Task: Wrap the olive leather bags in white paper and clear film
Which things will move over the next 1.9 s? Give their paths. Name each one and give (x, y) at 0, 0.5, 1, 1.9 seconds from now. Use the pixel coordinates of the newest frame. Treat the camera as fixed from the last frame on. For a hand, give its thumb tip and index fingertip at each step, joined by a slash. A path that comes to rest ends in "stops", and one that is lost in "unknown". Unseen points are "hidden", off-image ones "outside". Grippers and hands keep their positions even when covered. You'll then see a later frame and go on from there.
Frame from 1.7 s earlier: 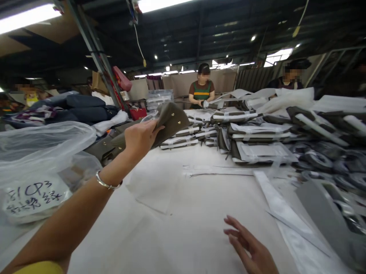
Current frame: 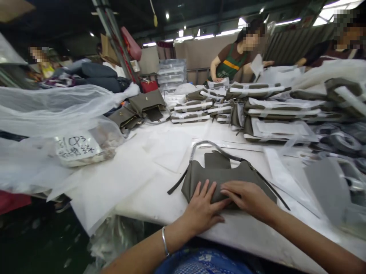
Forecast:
thin white paper sheet: (163, 156) (139, 172) (165, 164) (209, 187)
left hand: (226, 221)/(230, 199) (224, 215)/(223, 190) (223, 214)/(230, 197) (217, 209)/(224, 196)
right hand: (223, 194)/(217, 190) (149, 180)/(134, 177) (202, 163)/(185, 159) (224, 199)/(216, 179)

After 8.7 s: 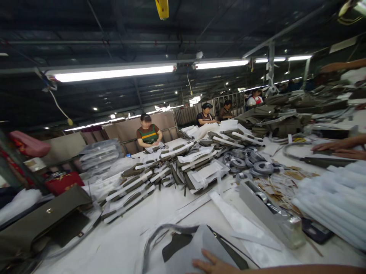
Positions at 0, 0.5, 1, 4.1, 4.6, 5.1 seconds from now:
olive leather bag with gold clasp: (197, 255) (197, 255) outside outside outside outside
thin white paper sheet: hidden (197, 246) outside hidden outside outside

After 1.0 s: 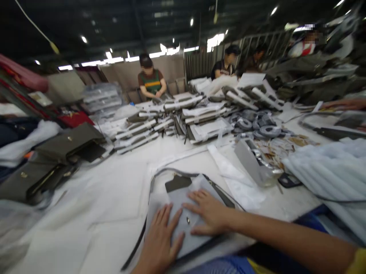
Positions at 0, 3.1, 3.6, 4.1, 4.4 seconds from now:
olive leather bag with gold clasp: (189, 209) (183, 203) (192, 217) (190, 219) (189, 219)
thin white paper sheet: (183, 213) hidden (196, 225) (193, 225) (191, 233)
right hand: (194, 236)/(184, 205) (193, 199)/(193, 195) (185, 179)/(186, 177) (182, 197)/(175, 194) (200, 221)/(183, 226)

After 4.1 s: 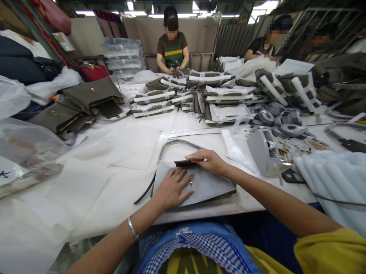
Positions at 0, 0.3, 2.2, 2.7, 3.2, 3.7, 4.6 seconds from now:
thin white paper sheet: (194, 185) (192, 190) (184, 176) stops
flat white foam pad: hidden hidden hidden outside hidden (189, 184) (189, 185)
right hand: (192, 160)/(185, 157) (202, 183)/(187, 182) outside unknown

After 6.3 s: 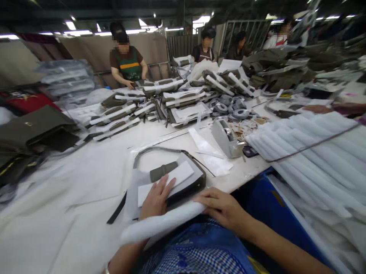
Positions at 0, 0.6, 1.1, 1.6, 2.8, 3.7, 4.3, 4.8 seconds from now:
olive leather bag with gold clasp: (169, 179) (165, 182) (164, 181) (162, 183) (158, 182) (158, 171) (158, 175) (155, 175)
flat white foam pad: (166, 183) (165, 180) (164, 184) (164, 187) (153, 186) (149, 179) (150, 182) (147, 180)
white foam roll: (165, 221) (170, 212) (173, 203) (181, 201) (184, 182) (181, 173) stops
thin brown strip: hidden hidden hidden hidden hidden (192, 140) (181, 137) (181, 137)
left hand: (162, 200)/(172, 183) (162, 198)/(172, 179) (164, 203)/(173, 183) (169, 200)/(177, 183) (169, 196)/(172, 180) (161, 189)/(164, 175) (163, 188)/(167, 174) (159, 187)/(162, 172)
right hand: (201, 216)/(190, 207) (202, 201)/(190, 196) (183, 204)/(174, 201) (193, 186)/(181, 183) (184, 181)/(187, 172) (197, 139)/(195, 138) (209, 163)/(205, 160) (204, 171)/(202, 172)

